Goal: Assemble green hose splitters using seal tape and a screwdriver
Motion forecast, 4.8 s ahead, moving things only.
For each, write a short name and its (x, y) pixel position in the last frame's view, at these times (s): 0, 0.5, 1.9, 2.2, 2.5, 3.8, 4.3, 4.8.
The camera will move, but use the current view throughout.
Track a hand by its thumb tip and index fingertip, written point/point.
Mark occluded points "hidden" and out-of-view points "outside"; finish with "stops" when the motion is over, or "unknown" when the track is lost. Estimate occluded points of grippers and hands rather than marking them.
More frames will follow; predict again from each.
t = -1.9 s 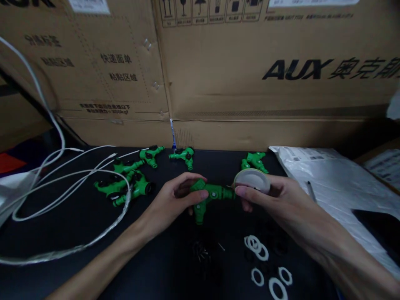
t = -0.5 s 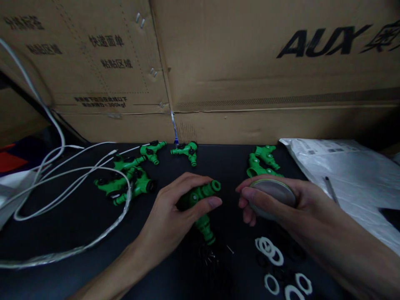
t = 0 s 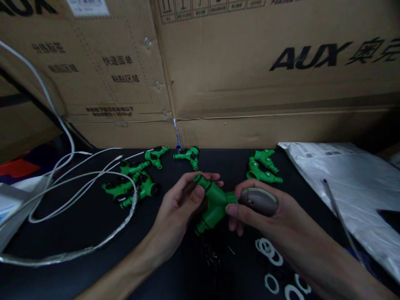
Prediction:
green Y-shaped hose splitter: (214, 204) (219, 197) (261, 175) (262, 175) (259, 174) (256, 178) (262, 173) (236, 189)
round green-rimmed tape spool: (259, 200) (265, 198) (300, 173) (302, 173) (299, 174) (297, 178) (311, 176) (288, 190)
white ring washer: (267, 247) (267, 247) (267, 247) (267, 247) hidden (272, 246) (263, 239) (261, 236)
left hand: (205, 184)/(209, 179) (205, 180)/(200, 179) (260, 227)/(270, 235) (278, 264)/(274, 244) (270, 254)/(268, 244) (278, 260)/(280, 244) (270, 247)/(277, 243) (246, 213)/(236, 192)
right hand: (222, 206)/(234, 201) (225, 204)/(239, 195) (264, 175)/(276, 176) (265, 173)/(277, 176) (262, 175)/(273, 176) (259, 179)/(270, 181) (263, 175)/(278, 177) (247, 191)/(255, 190)

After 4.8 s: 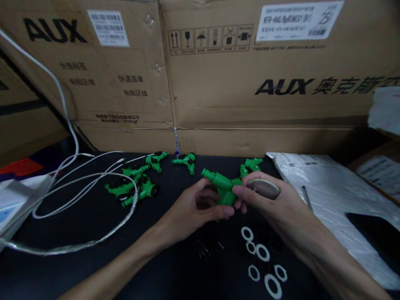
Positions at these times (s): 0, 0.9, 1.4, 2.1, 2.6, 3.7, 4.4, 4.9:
green Y-shaped hose splitter: (225, 188) (212, 200) (210, 190) (214, 199) (213, 207) (214, 210) (218, 221) (216, 220)
round green-rimmed tape spool: (263, 188) (238, 195) (241, 190) (248, 192) (246, 194) (252, 198) (258, 206) (255, 206)
left hand: (232, 208)/(226, 192) (220, 211)/(219, 204) (213, 192)/(210, 185) (220, 199)/(220, 189) (221, 201)/(221, 187) (223, 206)/(220, 197) (222, 205)/(227, 198) (226, 211)/(218, 207)
right hand: (232, 188)/(240, 189) (225, 195)/(218, 192) (227, 189)/(228, 201) (226, 197)/(234, 211) (226, 195)/(234, 209) (224, 200)/(230, 213) (230, 202)/(253, 226) (230, 203)/(244, 227)

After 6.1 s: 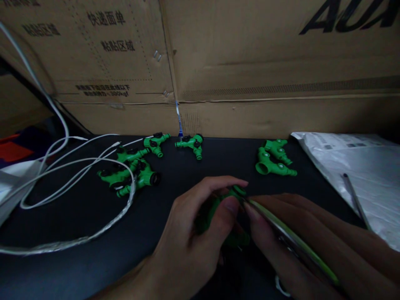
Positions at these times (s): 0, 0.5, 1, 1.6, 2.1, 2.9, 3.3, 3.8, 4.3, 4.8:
green Y-shaped hose splitter: (224, 221) (232, 230) (231, 229) (204, 201) (216, 196) (270, 158) (275, 159) (241, 181) (231, 180) (256, 172)
round green-rimmed tape spool: (294, 230) (292, 236) (291, 233) (264, 218) (265, 199) outside outside (319, 176) (365, 141) (355, 141)
left hand: (237, 196)/(247, 188) (232, 193)/(240, 192) (239, 191)/(247, 192) (205, 159)/(211, 168) (208, 157)/(216, 167) (242, 202)/(238, 202) (285, 238)/(284, 239) (255, 168)/(252, 173) (240, 177)/(242, 168) (261, 188)/(277, 175)

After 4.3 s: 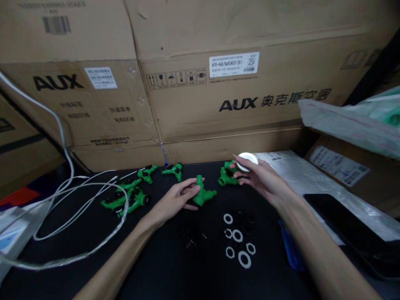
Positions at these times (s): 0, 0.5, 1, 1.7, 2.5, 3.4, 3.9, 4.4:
green Y-shaped hose splitter: (202, 193) (220, 185) (225, 184) stops
round green-rimmed tape spool: (247, 161) (247, 161) (240, 169) (103, 299) (251, 188) (260, 212) stops
blue-handled screwdriver: (284, 231) (284, 231) (284, 231) (284, 231) (284, 231) (282, 224) (263, 220) hidden
green hose splitter with black valves: (174, 171) (174, 171) (174, 171) (174, 171) (174, 171) (177, 176) (182, 189) (186, 207)
left hand: (201, 188)/(206, 183) (219, 194)/(227, 184) (202, 188)/(208, 187) (218, 171)/(216, 167) (183, 183)/(186, 173) (180, 183)/(182, 169) (179, 193)/(186, 181) (184, 210)/(192, 198)
right hand: (235, 157)/(231, 159) (234, 160)/(231, 160) (227, 169)/(231, 175) outside/(88, 283) (240, 193)/(245, 191) (284, 230)/(300, 241) unknown

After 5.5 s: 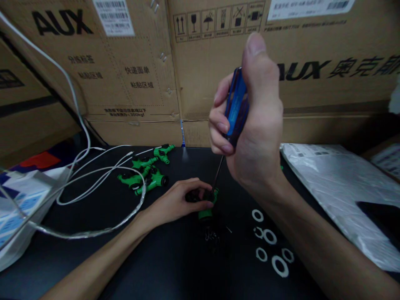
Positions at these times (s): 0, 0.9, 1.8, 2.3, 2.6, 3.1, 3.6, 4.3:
blue-handled screwdriver: (228, 137) (219, 130) (201, 135) (204, 137) (205, 136) (207, 135) (208, 136) (210, 137)
right hand: outside/(231, 103) (236, 40)/(218, 88) (213, 35)/(188, 75) (209, 43)/(227, 77) (224, 45)/(200, 74) (199, 53)/(227, 76) (214, 55)/(206, 80) (186, 48)/(219, 77)

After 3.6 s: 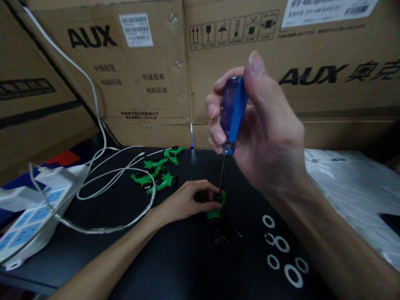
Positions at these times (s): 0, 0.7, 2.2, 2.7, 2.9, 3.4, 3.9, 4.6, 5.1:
blue-handled screwdriver: (229, 140) (230, 141) (224, 142) (226, 143) (224, 143) (228, 140) (265, 146) (252, 193) (246, 193)
right hand: (235, 67)/(229, 90) (216, 64)/(240, 87) (215, 81)/(212, 92) (209, 63)/(237, 92) (234, 58)/(206, 98) (242, 58)/(208, 94) (214, 161)/(223, 170) (230, 198)/(222, 204) (230, 199)/(216, 200)

